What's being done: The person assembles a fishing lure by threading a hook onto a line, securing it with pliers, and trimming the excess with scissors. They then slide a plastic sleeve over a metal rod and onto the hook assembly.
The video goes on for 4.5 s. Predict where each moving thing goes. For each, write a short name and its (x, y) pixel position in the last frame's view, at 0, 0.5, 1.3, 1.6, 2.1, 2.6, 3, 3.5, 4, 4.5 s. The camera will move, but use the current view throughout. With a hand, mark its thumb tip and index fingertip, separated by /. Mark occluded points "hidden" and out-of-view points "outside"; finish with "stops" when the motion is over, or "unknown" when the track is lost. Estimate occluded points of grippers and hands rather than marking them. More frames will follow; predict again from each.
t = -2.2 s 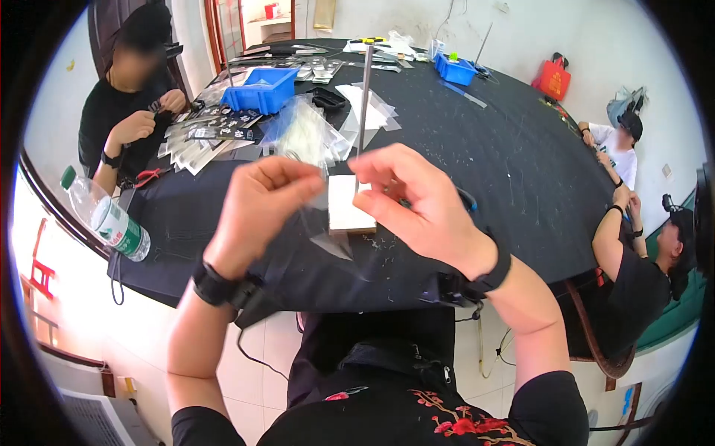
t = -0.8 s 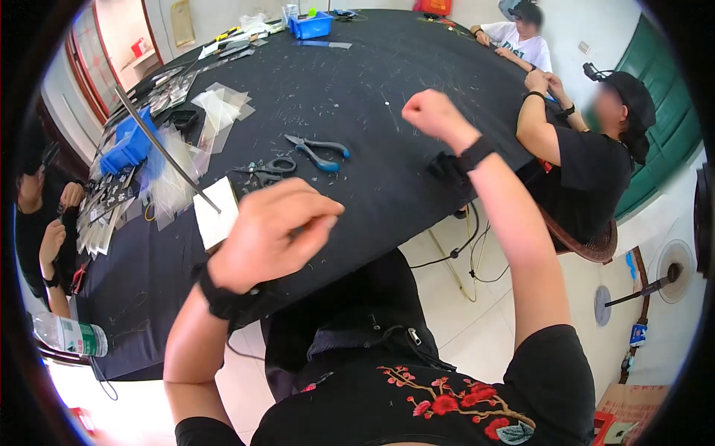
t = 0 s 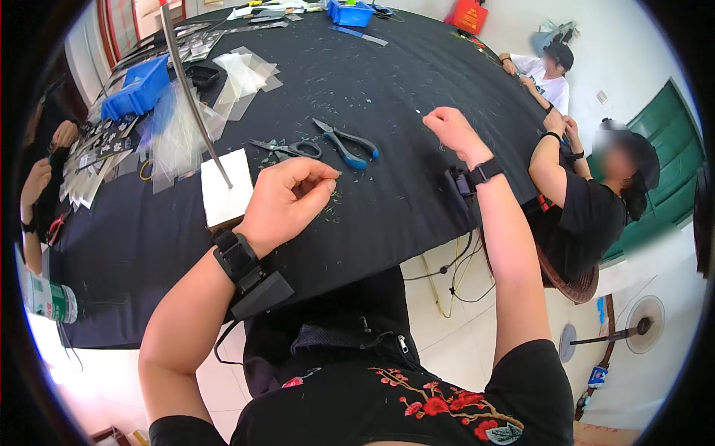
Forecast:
thin green fishing line: (425, 123) (305, 134) (310, 148) (306, 149) (298, 148) stops
small metal hook: (340, 174) (297, 122) (308, 140) (303, 143) (294, 139) stops
left hand: (327, 185)/(331, 177) (293, 146)/(302, 124) (298, 152)/(304, 139) (293, 146)/(296, 137) (291, 143)/(289, 139) (291, 142)/(289, 133) (292, 142)/(288, 134) (293, 141)/(292, 133) (287, 139)/(287, 131) (288, 139)/(286, 130)
right hand: (424, 123)/(426, 126) (306, 133)/(302, 140) (320, 134)/(308, 139) (319, 141)/(303, 138) (310, 151)/(296, 137) (304, 160)/(295, 145) (303, 161)/(299, 148) (314, 144)/(311, 141) (311, 147)/(302, 143) (307, 155)/(308, 146)

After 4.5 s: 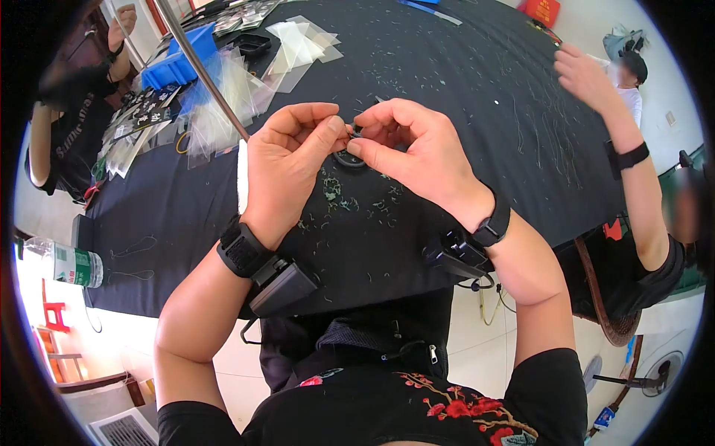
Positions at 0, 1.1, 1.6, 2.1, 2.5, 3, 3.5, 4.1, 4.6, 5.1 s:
small metal hook: (345, 125) hidden (353, 132) (364, 128) (361, 124) (356, 120) (358, 125) (361, 130) (360, 135) (353, 124)
left hand: (335, 122)/(335, 110) (337, 127)/(336, 110) (341, 131)/(338, 113) (329, 112)/(333, 104) (355, 131)/(353, 136) (343, 131)/(340, 130) (348, 139)/(344, 136) (351, 137)/(352, 125) (346, 134)/(344, 130) (343, 126)/(343, 123)
right hand: (359, 144)/(362, 133) (356, 149)/(354, 138) (362, 147)/(364, 141) (374, 134)/(370, 123) (376, 134)/(371, 125) (370, 136)/(367, 126) (369, 132)/(361, 127) (372, 139)/(369, 136) (373, 146)/(374, 138) (362, 148)/(357, 136)

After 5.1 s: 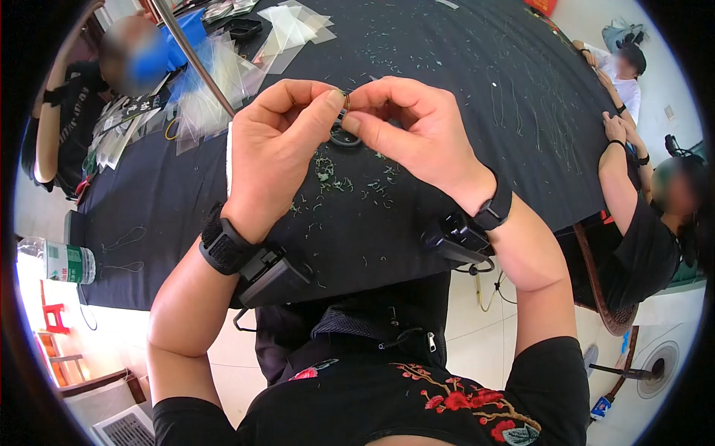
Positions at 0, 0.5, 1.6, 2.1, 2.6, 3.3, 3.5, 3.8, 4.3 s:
thin green fishing line: (345, 104) (346, 66) (272, 53) (321, 80) (331, 77) (361, 74) (391, 70) (394, 61) (386, 92)
small metal hook: (345, 97) (380, 43) (271, 47) (321, 74) (331, 57) (365, 27) (408, 9) (423, 13) (393, 26)
left hand: (335, 98)/(335, 96) (305, 90)/(304, 82) (260, 68)/(262, 41) (303, 78)/(315, 68) (313, 81)/(325, 65) (350, 120)/(353, 106) (367, 145)/(378, 133) (353, 136)/(364, 129) (386, 194)/(366, 208)
right hand: (356, 121)/(350, 109) (387, 47)/(385, 51) (288, 61)/(290, 51) (337, 80)/(323, 72) (342, 69)/(331, 70) (373, 35)/(364, 39) (411, 15)/(402, 20) (427, 11)/(420, 18) (396, 28)/(394, 37)

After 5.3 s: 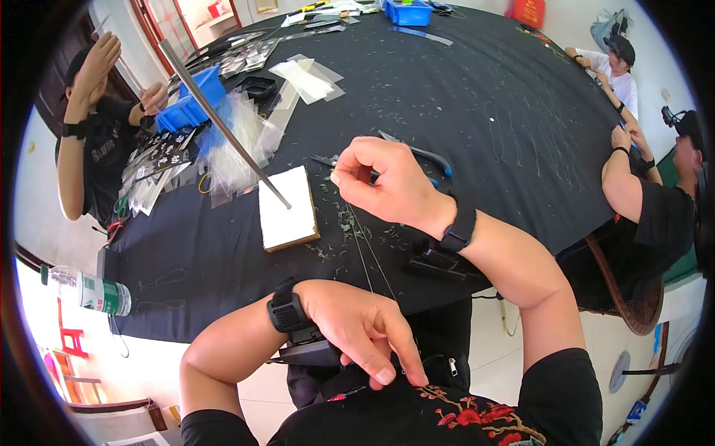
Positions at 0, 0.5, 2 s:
thin green fishing line: (366, 251) (360, 131) (344, 135)
small metal hook: (334, 171) (398, 95) (387, 112)
left hand: (378, 378)/(414, 378) (275, 171)/(323, 99) (266, 150)/(284, 93)
right hand: (340, 176)/(346, 175) (395, 104)/(402, 111) (386, 120)/(396, 122)

